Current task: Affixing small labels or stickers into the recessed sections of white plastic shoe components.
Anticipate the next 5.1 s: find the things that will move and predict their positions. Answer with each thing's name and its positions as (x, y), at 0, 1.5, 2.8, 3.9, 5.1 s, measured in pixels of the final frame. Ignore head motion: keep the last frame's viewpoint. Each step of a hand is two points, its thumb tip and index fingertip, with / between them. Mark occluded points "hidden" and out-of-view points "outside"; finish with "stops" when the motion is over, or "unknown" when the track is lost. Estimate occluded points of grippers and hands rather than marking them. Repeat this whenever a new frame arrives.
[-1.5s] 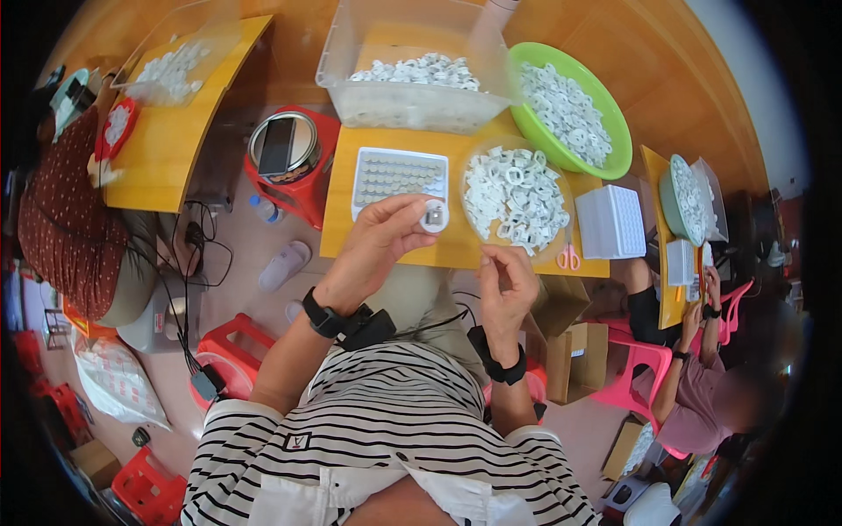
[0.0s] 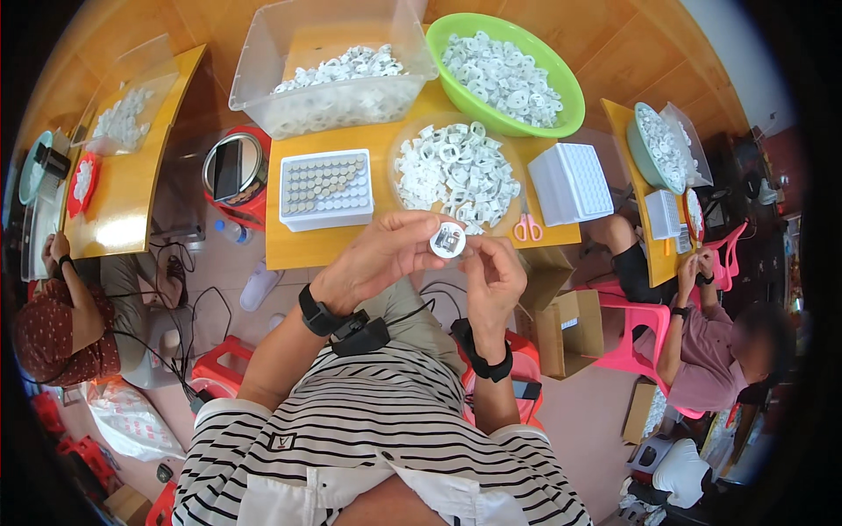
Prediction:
round white plastic housing: (447, 239) (305, 256) (334, 256) (350, 276) (362, 267)
small silver button battery: hidden hidden (333, 255) hidden (365, 268)
left hand: (431, 220)/(457, 226) (285, 247)/(309, 243) (319, 247)/(338, 241) (341, 263)/(357, 260) (344, 256)/(367, 252)
right hand: (470, 248)/(469, 240) (355, 188)/(356, 184) (348, 258)/(342, 248) (366, 272)/(359, 264) (376, 267)/(374, 248)

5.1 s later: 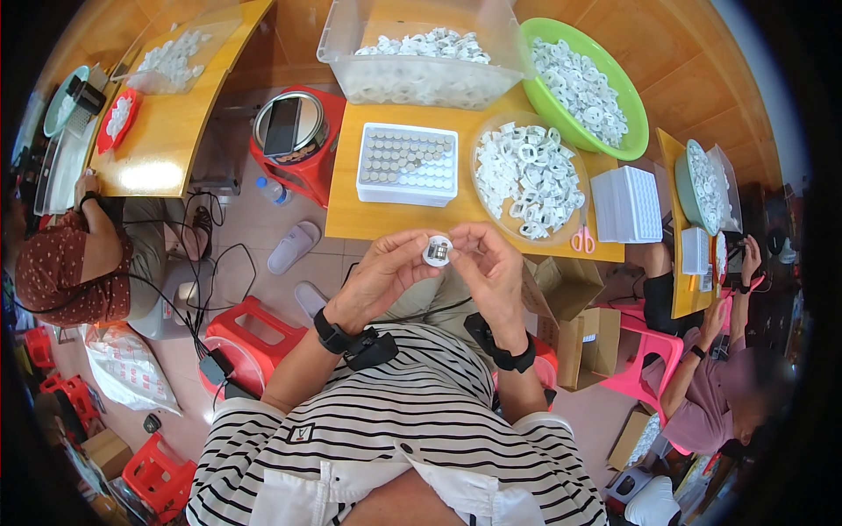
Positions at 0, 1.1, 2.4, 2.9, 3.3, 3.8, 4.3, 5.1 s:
round white plastic housing: (437, 250) (444, 259) (442, 262) (442, 249) (440, 246) (443, 251) (451, 248) (463, 243)
small white plastic cover: hidden hidden (517, 185) (485, 222) (445, 243) (444, 249) (452, 248) (463, 243)
left hand: (420, 236)/(442, 235) (430, 244)/(448, 248) (429, 245)/(446, 249) (427, 235)/(445, 237) (429, 233)/(446, 232) (434, 237)/(449, 236) (450, 248)/(459, 238) (454, 253)/(459, 232)
right hand: (451, 252)/(453, 233) (512, 212)/(512, 203) (521, 195)/(520, 178) (494, 223)/(491, 213) (456, 250)/(457, 240) (456, 252)/(457, 245) (465, 252)/(469, 241) (471, 244)/(474, 240)

